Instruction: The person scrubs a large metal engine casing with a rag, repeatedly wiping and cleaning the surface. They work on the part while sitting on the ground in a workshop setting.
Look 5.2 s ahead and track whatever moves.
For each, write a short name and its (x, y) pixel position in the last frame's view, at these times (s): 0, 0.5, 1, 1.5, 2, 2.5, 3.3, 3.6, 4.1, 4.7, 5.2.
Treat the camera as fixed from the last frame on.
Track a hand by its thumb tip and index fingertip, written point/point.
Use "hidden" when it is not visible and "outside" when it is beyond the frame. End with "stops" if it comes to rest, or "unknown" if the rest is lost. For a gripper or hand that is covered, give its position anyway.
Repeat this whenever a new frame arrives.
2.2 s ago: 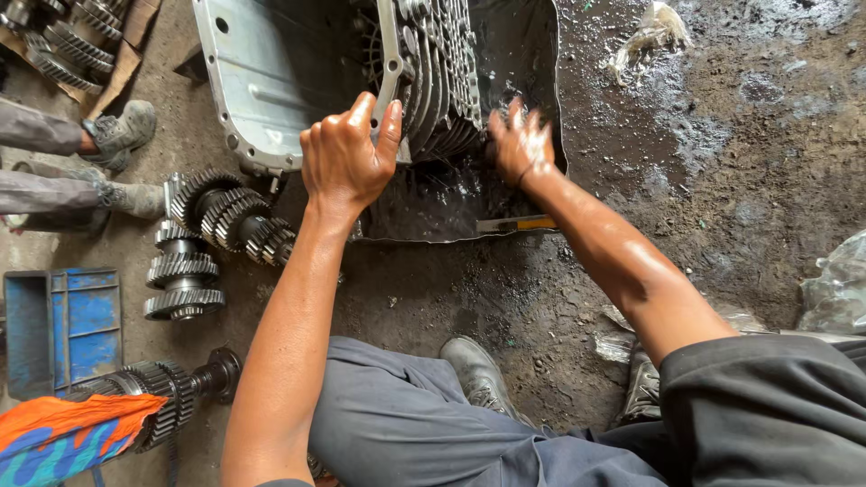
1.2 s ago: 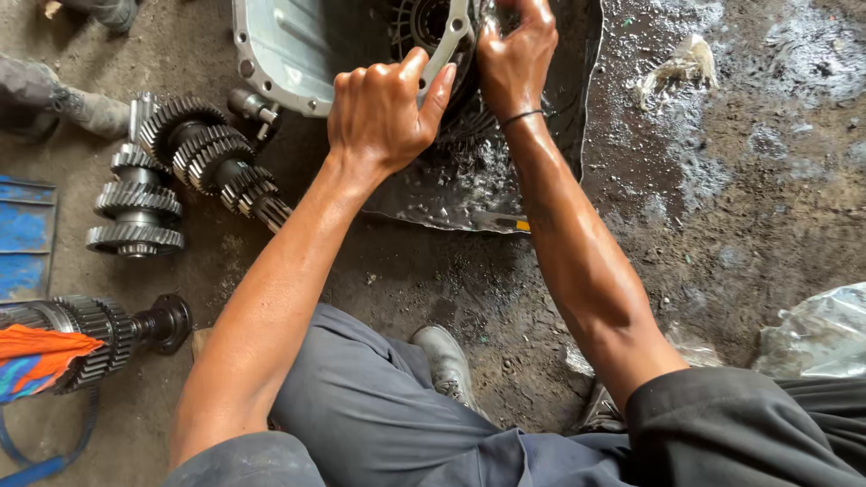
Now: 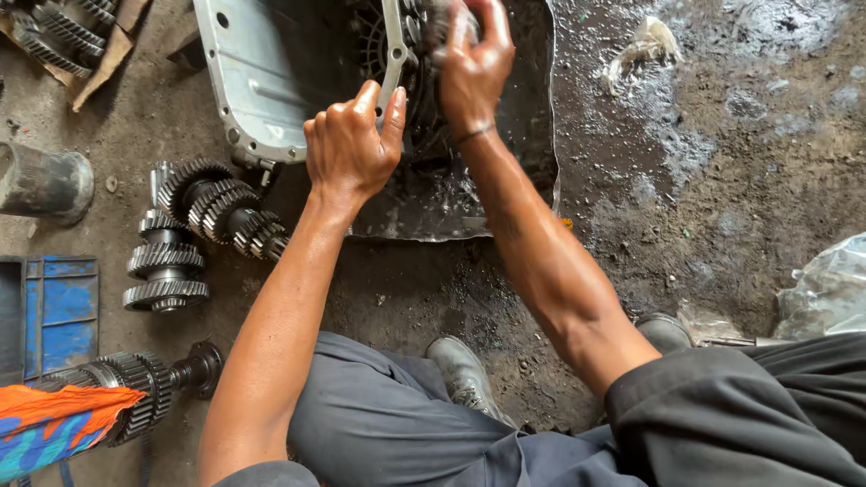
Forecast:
large metal engine casing: (338, 54) (348, 56) (333, 67) (328, 81) (319, 67) (324, 51) (342, 63) (347, 70) (331, 72) (308, 56) (317, 56)
dirty wet rag: (444, 24) (429, 101) (415, 87) (435, 96) (427, 102) (440, 24) (465, 69) (449, 141) (483, 149) (489, 134) (489, 134)
orange hacksaw blade: (564, 223) (564, 223) (564, 223) (564, 223) (564, 223) (564, 223) (564, 223) (564, 223) (564, 223) (454, 206) (369, 14)
left hand: (402, 91)/(375, 118) (403, 91)/(378, 114) (396, 85)/(378, 106) (392, 89)/(380, 109) (393, 90)/(382, 111) (396, 97)/(381, 112) (399, 99)/(379, 119) (393, 100)/(375, 119) (387, 100)/(367, 118) (374, 87)/(359, 107) (377, 89)/(357, 107)
right hand: (448, 15)/(447, 2) (409, 123)/(411, 112) (421, 71)/(424, 58) (414, 84)/(418, 77) (406, 109)/(407, 95) (425, 12)/(424, 3) (454, 96)/(451, 60) (425, 161)/(429, 153) (500, 147)/(509, 138) (484, 174)/(490, 166) (444, 18)/(460, 24)

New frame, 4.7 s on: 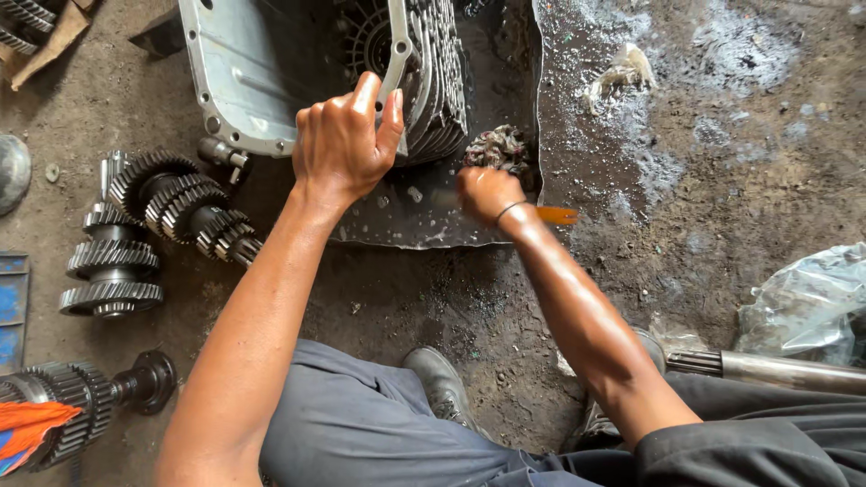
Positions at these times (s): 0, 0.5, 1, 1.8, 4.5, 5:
large metal engine casing: (332, 51) (338, 53) (356, 72) (361, 65) hidden hidden
orange hacksaw blade: (521, 211) (576, 21) outside (588, 39) hidden hidden
left hand: (397, 92)/(374, 110) (397, 94)/(371, 110) (406, 108)/(380, 120) (411, 105)/(387, 117) unknown
right hand: (468, 189)/(473, 182) (455, 35)/(468, 44) (471, 72)/(464, 81) (481, 83)/(478, 95) unknown

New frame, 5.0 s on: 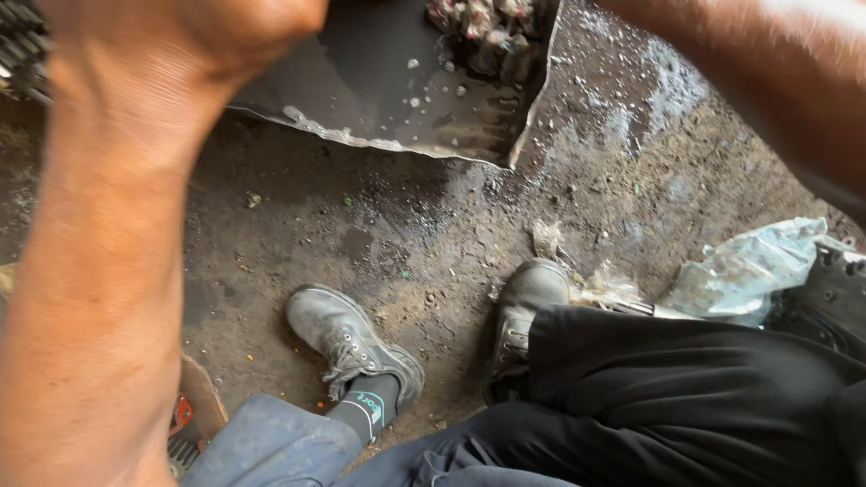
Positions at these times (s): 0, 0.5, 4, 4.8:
orange hacksaw blade: hidden outside hidden (559, 23)

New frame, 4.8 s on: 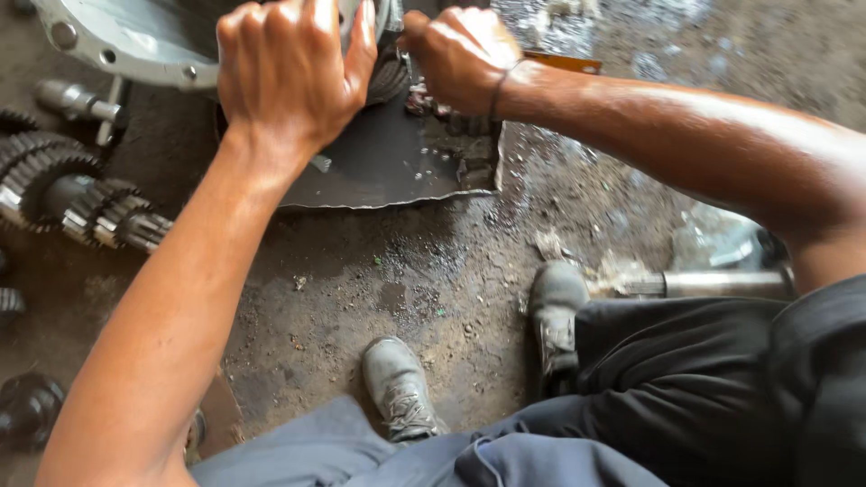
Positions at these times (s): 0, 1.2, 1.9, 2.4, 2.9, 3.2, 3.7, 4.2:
large metal engine casing: (216, 24) hidden hidden hidden (358, 36) outside (214, 14) (193, 14)
orange hacksaw blade: (521, 58) (462, 128) (448, 151) (474, 129) (449, 140) (450, 125) (451, 96) (466, 112)
right hand: (418, 40)/(429, 43) (409, 61)/(405, 39) (387, 111)/(387, 99) (441, 109)/(447, 105) (411, 136)/(415, 93) (424, 85)/(415, 59) (388, 46)/(404, 44) (402, 76)/(406, 45)

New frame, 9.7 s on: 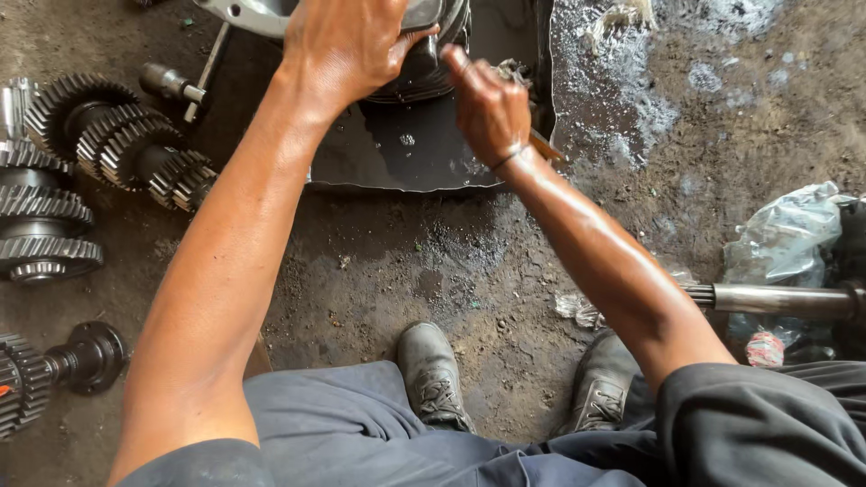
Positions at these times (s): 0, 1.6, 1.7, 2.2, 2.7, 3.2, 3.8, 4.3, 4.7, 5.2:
large metal engine casing: hidden outside outside hidden hidden (326, 4) (356, 76) outside outside outside
orange hacksaw blade: (507, 115) (504, 136) (528, 108) (534, 94) (556, 82) (536, 89) (438, 58) (492, 68) (538, 76) (515, 78)
right hand: (472, 55)/(459, 37) (478, 54)/(480, 20) (469, 59)/(473, 30) (462, 57)/(469, 31) (479, 43)/(482, 21) (468, 34)/(480, 33) (366, 50)/(358, 37) (438, 86)/(434, 56) (468, 51)/(465, 44) (470, 45)/(467, 39)

